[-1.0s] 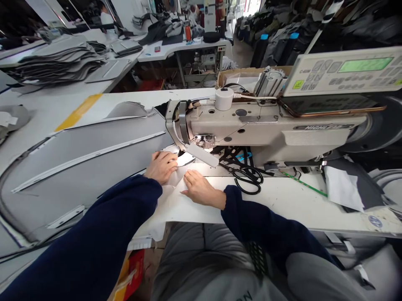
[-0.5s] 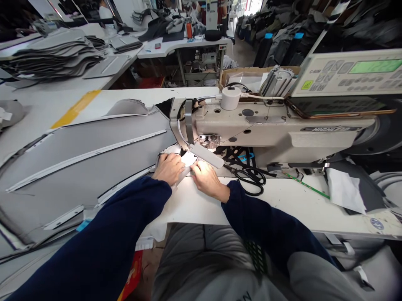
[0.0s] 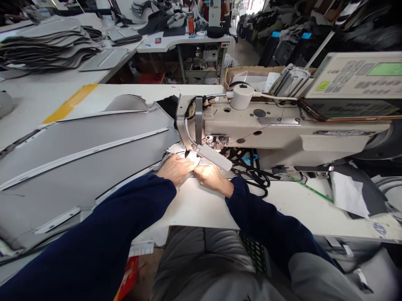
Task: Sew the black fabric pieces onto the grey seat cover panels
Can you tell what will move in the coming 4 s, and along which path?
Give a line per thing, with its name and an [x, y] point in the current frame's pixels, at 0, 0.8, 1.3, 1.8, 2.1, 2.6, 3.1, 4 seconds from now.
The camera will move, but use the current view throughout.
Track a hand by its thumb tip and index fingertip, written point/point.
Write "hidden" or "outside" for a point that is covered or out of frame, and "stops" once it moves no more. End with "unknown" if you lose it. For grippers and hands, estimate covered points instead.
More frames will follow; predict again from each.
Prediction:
left hand: [186, 169]/[194, 169] [189, 168]/[192, 171] [190, 167]/[193, 171] [183, 157]/[187, 153] [190, 170]/[189, 172] [196, 168]/[195, 169] [195, 164]/[195, 166] [139, 145]/[140, 144]
right hand: [198, 172]/[195, 173] [203, 169]/[199, 171] [202, 167]/[202, 171] [197, 181]/[196, 183] [163, 213]/[166, 204] [166, 206]/[162, 198] [170, 197]/[164, 190] [177, 209]/[175, 197]

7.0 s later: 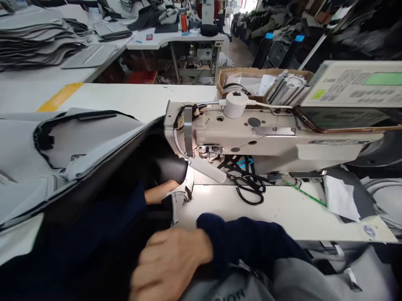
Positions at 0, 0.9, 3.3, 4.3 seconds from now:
grey and black seat cover: [88, 188] [89, 201] [105, 187] [99, 186]
left hand: [183, 200]/[177, 204] [154, 155]/[164, 151] [183, 169]/[186, 171] [185, 168]/[185, 170]
right hand: [139, 300]/[137, 290] [195, 186]/[196, 192] unknown

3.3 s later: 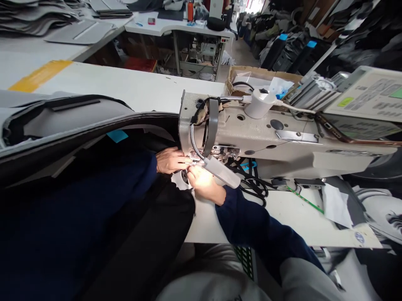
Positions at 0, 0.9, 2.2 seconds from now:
grey and black seat cover: [97, 184] [90, 183] [87, 178]
left hand: [186, 168]/[188, 170] [187, 167]/[187, 169] [189, 159]/[183, 161]

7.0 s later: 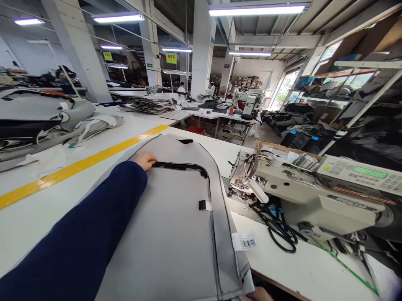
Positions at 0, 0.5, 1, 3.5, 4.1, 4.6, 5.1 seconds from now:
grey and black seat cover: [170, 222] [170, 222] [176, 215] hidden [169, 207] [170, 195] [167, 210]
black-handled scissors: [276, 229] [274, 230] [249, 228] [172, 159] [175, 156] [171, 163] [169, 158]

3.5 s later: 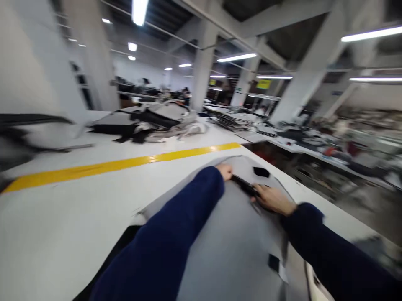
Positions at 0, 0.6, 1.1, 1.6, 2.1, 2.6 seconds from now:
grey and black seat cover: hidden [236, 240] [238, 226] [233, 241] stops
black-handled scissors: [250, 190] [255, 188] [248, 193] [249, 187] [246, 185] [244, 184]
right hand: [254, 198]/[254, 188] [253, 199]/[257, 187] [249, 198]/[252, 188] [248, 197]/[251, 184] [246, 194]/[249, 183] [246, 192]/[246, 180]

